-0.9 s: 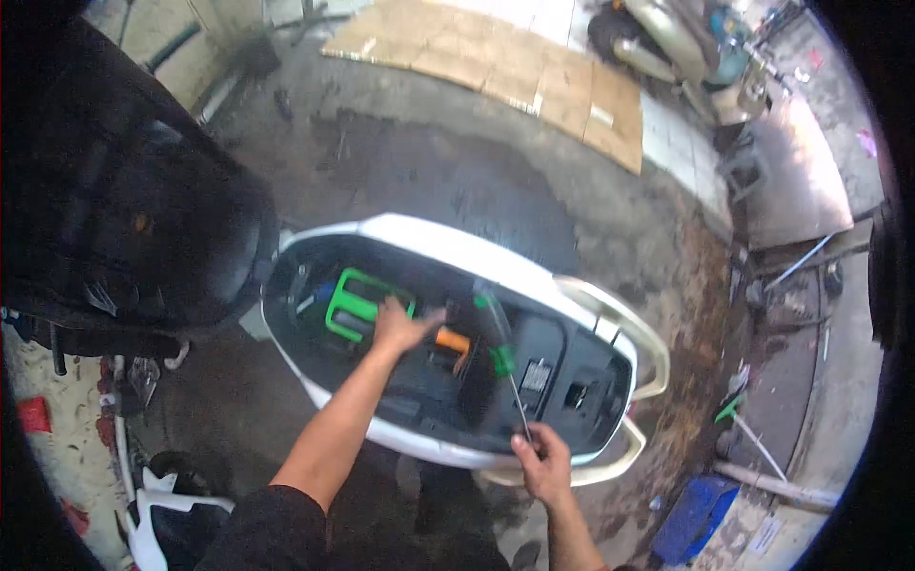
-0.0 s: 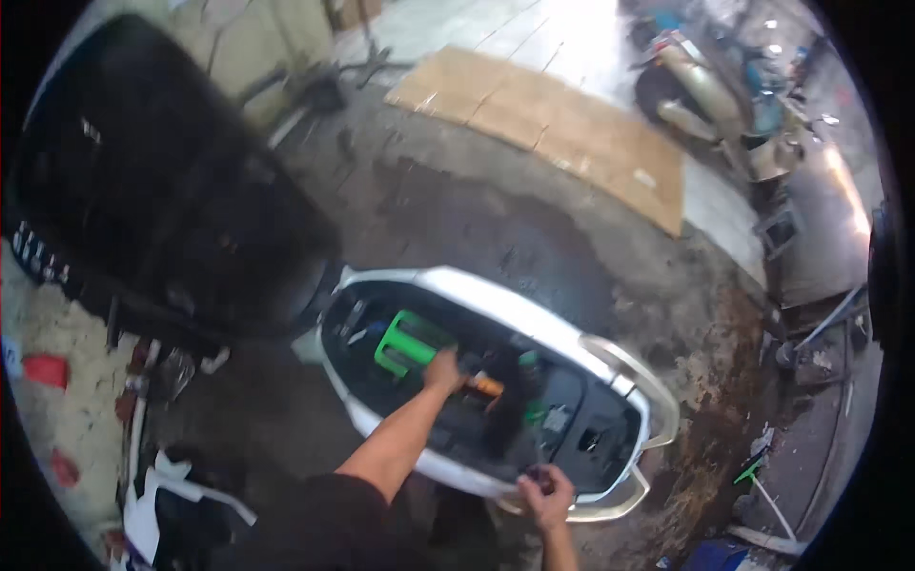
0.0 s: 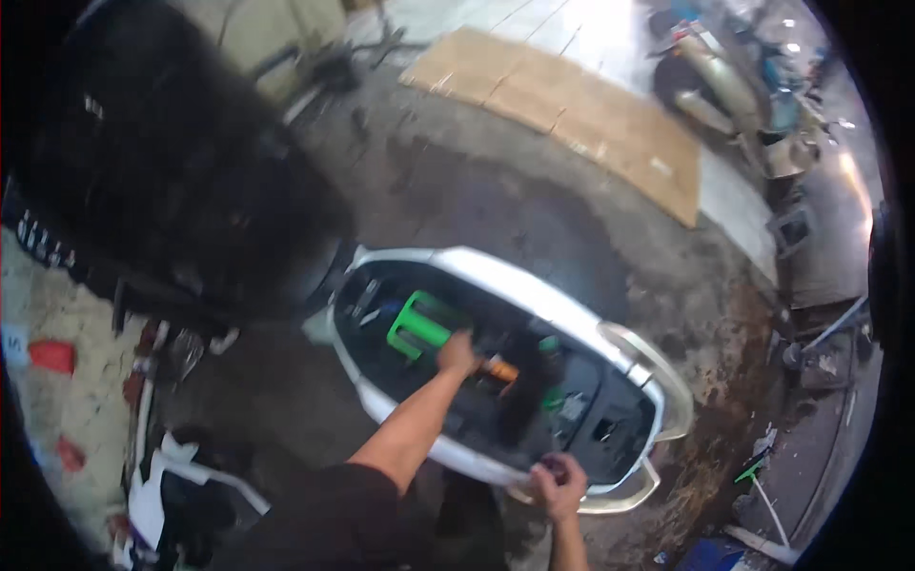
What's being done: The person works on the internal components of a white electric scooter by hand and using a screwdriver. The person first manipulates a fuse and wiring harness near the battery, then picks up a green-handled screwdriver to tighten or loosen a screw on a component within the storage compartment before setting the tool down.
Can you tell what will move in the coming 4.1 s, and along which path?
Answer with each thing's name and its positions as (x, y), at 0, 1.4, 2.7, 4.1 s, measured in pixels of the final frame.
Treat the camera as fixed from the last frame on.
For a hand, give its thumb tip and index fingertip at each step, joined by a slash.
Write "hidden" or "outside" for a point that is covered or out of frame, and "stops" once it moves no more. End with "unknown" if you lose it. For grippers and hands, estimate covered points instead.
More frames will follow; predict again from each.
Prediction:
green-handled screwdriver: (550, 400) (581, 358) (609, 356) (555, 340)
black rectangular plastic cover: hidden hidden (324, 309) (297, 374)
left hand: (488, 362)/(473, 331) (345, 370)/(340, 367) (320, 319)/(318, 319) (295, 390)/(295, 383)
right hand: (538, 470)/(548, 462) (576, 421)/(594, 424) (594, 430)/(613, 423) (562, 419)/(582, 416)

